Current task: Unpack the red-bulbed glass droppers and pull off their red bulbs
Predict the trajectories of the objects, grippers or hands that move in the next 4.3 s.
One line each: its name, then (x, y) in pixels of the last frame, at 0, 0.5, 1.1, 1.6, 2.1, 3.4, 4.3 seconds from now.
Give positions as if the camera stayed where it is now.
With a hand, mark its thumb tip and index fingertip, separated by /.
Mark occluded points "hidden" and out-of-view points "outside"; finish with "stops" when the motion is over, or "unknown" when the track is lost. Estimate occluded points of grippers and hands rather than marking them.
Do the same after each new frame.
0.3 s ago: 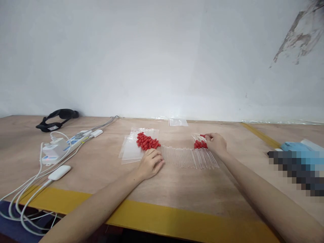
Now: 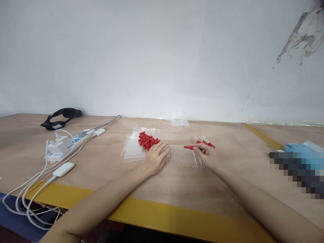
red rubber bulb: (189, 147) (181, 159) (178, 164) (182, 166) (206, 145) hidden hidden
clear glass dropper tube: (177, 146) (170, 161) (169, 164) (172, 166) (160, 146) hidden hidden
red rubber bulb: hidden hidden hidden hidden hidden (207, 143) (193, 141)
clear glass dropper tube: hidden hidden hidden hidden hidden (202, 138) (185, 136)
left hand: (167, 156)/(172, 149) (171, 162)/(173, 157) (173, 164)/(173, 165) (173, 165)/(172, 167) (158, 149)/(163, 145) (166, 156)/(166, 153) (166, 154)/(168, 146)
right hand: (194, 147)/(191, 146) (185, 157)/(180, 157) (178, 166)/(177, 166) (184, 169)/(179, 167) (205, 146)/(203, 144) (208, 145)/(210, 145) (196, 143)/(195, 145)

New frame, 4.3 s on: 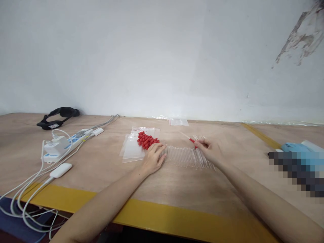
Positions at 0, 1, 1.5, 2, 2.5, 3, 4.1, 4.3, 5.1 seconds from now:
red rubber bulb: (193, 141) (181, 165) (182, 165) (221, 141) (220, 148) hidden hidden hidden hidden
clear glass dropper tube: (185, 136) (172, 164) (174, 165) (162, 146) (166, 149) hidden hidden hidden hidden
red rubber bulb: hidden hidden hidden hidden hidden hidden (189, 148) (185, 159) (183, 164)
clear glass dropper tube: hidden hidden hidden hidden hidden hidden (177, 147) (174, 159) (173, 163)
left hand: (165, 154)/(168, 146) (172, 165)/(174, 165) (175, 166)/(175, 168) (159, 150)/(163, 148) (165, 154)/(168, 154) (167, 155)/(169, 151) (166, 154)/(171, 147) (171, 160)/(175, 156) (171, 164)/(172, 165)
right hand: (196, 143)/(194, 144) (181, 167)/(179, 166) (186, 167)/(180, 164) (217, 140)/(215, 139) (218, 149)/(221, 150) (219, 146)/(220, 150) (189, 149)/(189, 149) (186, 161)/(185, 161) (187, 162)/(182, 163)

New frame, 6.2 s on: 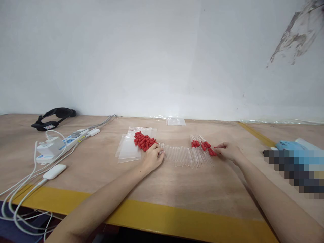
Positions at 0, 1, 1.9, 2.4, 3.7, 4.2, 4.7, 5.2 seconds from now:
red rubber bulb: hidden (206, 140) (180, 162) (195, 150) hidden hidden hidden hidden
clear glass dropper tube: hidden (200, 134) (172, 160) (167, 152) hidden hidden hidden hidden
red rubber bulb: hidden hidden hidden hidden (212, 143) (186, 154) (178, 163) (183, 162)
clear glass dropper tube: hidden hidden hidden hidden (205, 138) (175, 151) (170, 162) (172, 160)
left hand: (163, 152)/(164, 153) (157, 147)/(159, 147) (171, 161)/(172, 162) (164, 153)/(165, 155) (165, 154)/(165, 149) (166, 156)/(172, 150) (170, 163)/(170, 163) (170, 161)/(171, 163)
right hand: (214, 150)/(216, 150) (207, 141)/(208, 143) (179, 164)/(178, 163) (197, 153)/(192, 151) (208, 144)/(214, 146) (184, 155)/(182, 154) (178, 164)/(178, 165) (184, 164)/(181, 162)

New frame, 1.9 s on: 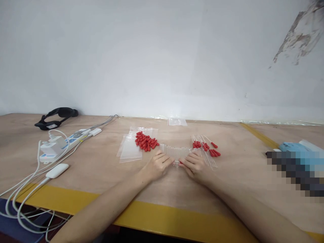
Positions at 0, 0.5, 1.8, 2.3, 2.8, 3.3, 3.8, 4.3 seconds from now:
red rubber bulb: (182, 163) (197, 151) hidden hidden hidden hidden hidden hidden
clear glass dropper tube: (173, 161) (168, 152) hidden hidden hidden hidden hidden hidden
red rubber bulb: hidden hidden (213, 144) (187, 155) (179, 164) (185, 163) (223, 140) (220, 145)
clear glass dropper tube: hidden hidden (207, 139) (176, 151) (171, 162) (174, 161) (168, 146) (169, 152)
left hand: (173, 162)/(174, 163) (165, 153)/(167, 156) (166, 154)/(166, 150) (167, 156)/(173, 150) (171, 164)/(171, 163) (172, 161)/(172, 163) (165, 148)/(168, 146) (172, 156)/(172, 158)
right hand: (181, 165)/(179, 164) (198, 154)/(193, 151) (210, 145)/(215, 147) (186, 156)/(183, 154) (179, 165)/(180, 166) (185, 164)/(182, 162) (220, 139)/(218, 139) (218, 146)/(219, 147)

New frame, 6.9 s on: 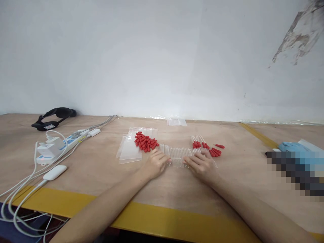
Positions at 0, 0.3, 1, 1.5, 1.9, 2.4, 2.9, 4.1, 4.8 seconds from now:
red rubber bulb: (185, 161) (216, 138) (223, 144) hidden hidden hidden hidden hidden hidden
clear glass dropper tube: (173, 159) (167, 144) (171, 155) hidden hidden hidden hidden hidden hidden
red rubber bulb: hidden hidden hidden hidden (199, 144) (201, 144) (191, 144) (183, 163) (222, 140)
clear glass dropper tube: hidden hidden hidden hidden (197, 138) (197, 139) (182, 140) (175, 161) (174, 149)
left hand: (169, 159)/(169, 159) (163, 149)/(167, 144) (179, 165)/(177, 161) (175, 166)/(176, 155) (170, 160)/(173, 153) (170, 160)/(172, 153) (168, 155)/(172, 146) (176, 164)/(175, 164) (170, 151)/(176, 150)
right hand: (187, 161)/(184, 159) (214, 139)/(211, 138) (215, 147)/(216, 146) (215, 142)/(215, 144) (199, 143)/(202, 148) (201, 143)/(203, 147) (193, 146)/(195, 147) (185, 165)/(180, 164) (222, 143)/(222, 140)

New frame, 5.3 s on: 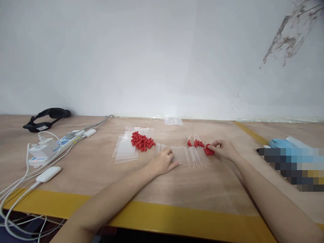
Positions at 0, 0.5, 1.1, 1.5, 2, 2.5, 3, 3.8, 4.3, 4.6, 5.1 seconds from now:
red rubber bulb: hidden (196, 143) (184, 144) (176, 158) (177, 162) (208, 137) (217, 140) hidden hidden hidden hidden
clear glass dropper tube: hidden (192, 137) (173, 140) (167, 157) (168, 161) (158, 147) (172, 153) hidden hidden hidden hidden
red-bulbed glass dropper: hidden hidden hidden hidden hidden hidden hidden (201, 143) (201, 141) (197, 134) (177, 162)
left hand: (180, 164)/(175, 160) (164, 158)/(164, 151) (161, 154)/(164, 146) (163, 158)/(167, 156) (166, 162)/(165, 162) (157, 149)/(160, 148) (173, 158)/(175, 154) (173, 166)/(176, 155) (171, 163)/(174, 156) (170, 158)/(172, 150) (170, 161)/(171, 160)
right hand: (209, 146)/(213, 148) (193, 143)/(201, 150) (187, 146)/(188, 147) (175, 162)/(176, 156) (177, 161)/(176, 160) (205, 139)/(203, 138) (215, 141)/(216, 140) (206, 142)/(206, 143) (201, 141)/(204, 143) (198, 135)/(199, 139) (178, 163)/(178, 162)

